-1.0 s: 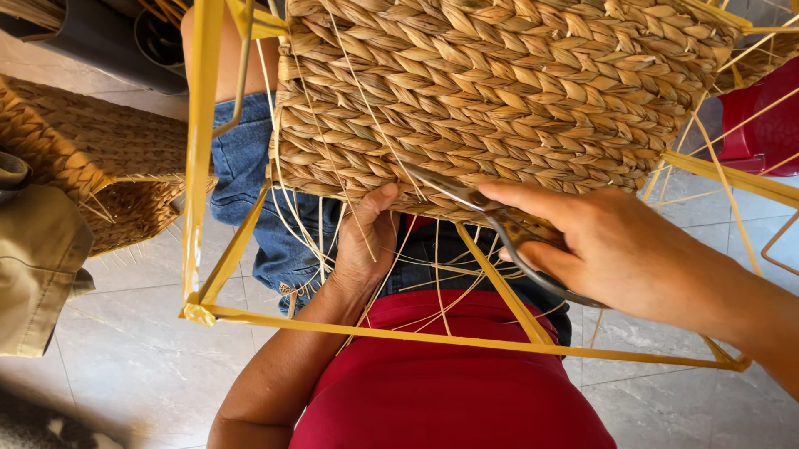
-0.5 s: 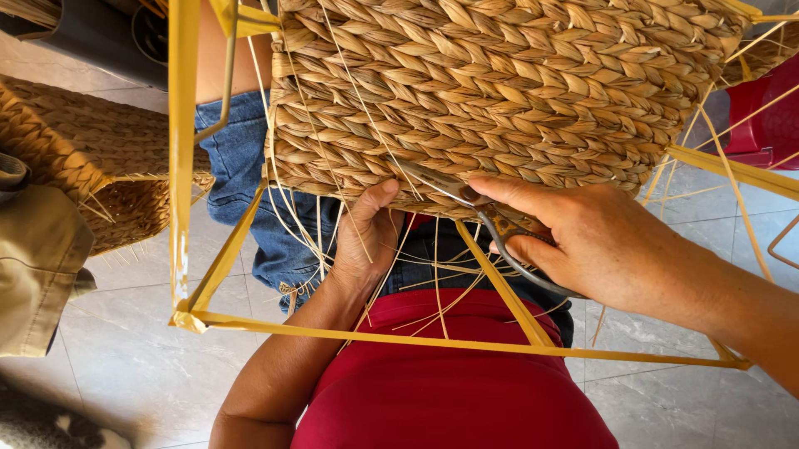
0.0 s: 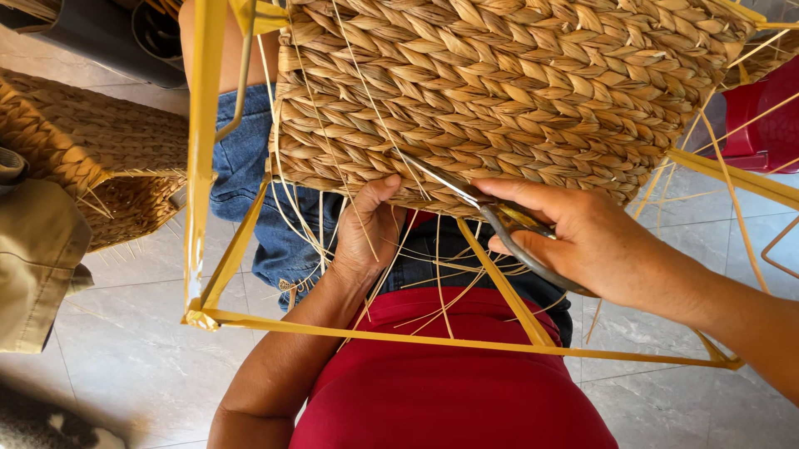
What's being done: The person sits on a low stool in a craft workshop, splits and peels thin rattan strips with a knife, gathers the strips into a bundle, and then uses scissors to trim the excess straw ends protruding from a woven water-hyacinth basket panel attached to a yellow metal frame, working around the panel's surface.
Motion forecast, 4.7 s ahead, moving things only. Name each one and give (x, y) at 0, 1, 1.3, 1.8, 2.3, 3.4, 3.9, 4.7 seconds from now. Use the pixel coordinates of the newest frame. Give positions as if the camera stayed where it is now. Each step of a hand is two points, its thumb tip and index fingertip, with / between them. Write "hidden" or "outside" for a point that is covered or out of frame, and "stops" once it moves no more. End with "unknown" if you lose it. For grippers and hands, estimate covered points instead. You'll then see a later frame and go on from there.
woven water-hyacinth basket panel on yellow metal frame: (481, 94) (488, 78) (482, 87) (518, 87) (609, 100) (438, 88) (496, 111) (552, 160)
metal scissors: (492, 210) (524, 225) (722, 131) outside outside (780, 148) (785, 149) outside
left hand: (392, 181)/(395, 161) (383, 145)/(385, 129) (379, 157)/(386, 134) (342, 278)/(352, 246) (213, 263)/(227, 180) (143, 294)/(180, 251) (239, 326)/(266, 276) (337, 386)/(354, 335)
right hand: (494, 245)/(468, 180) (546, 266)/(510, 184) (740, 218)/(789, 127) outside outside (760, 186)/outside (774, 186)/outside outside

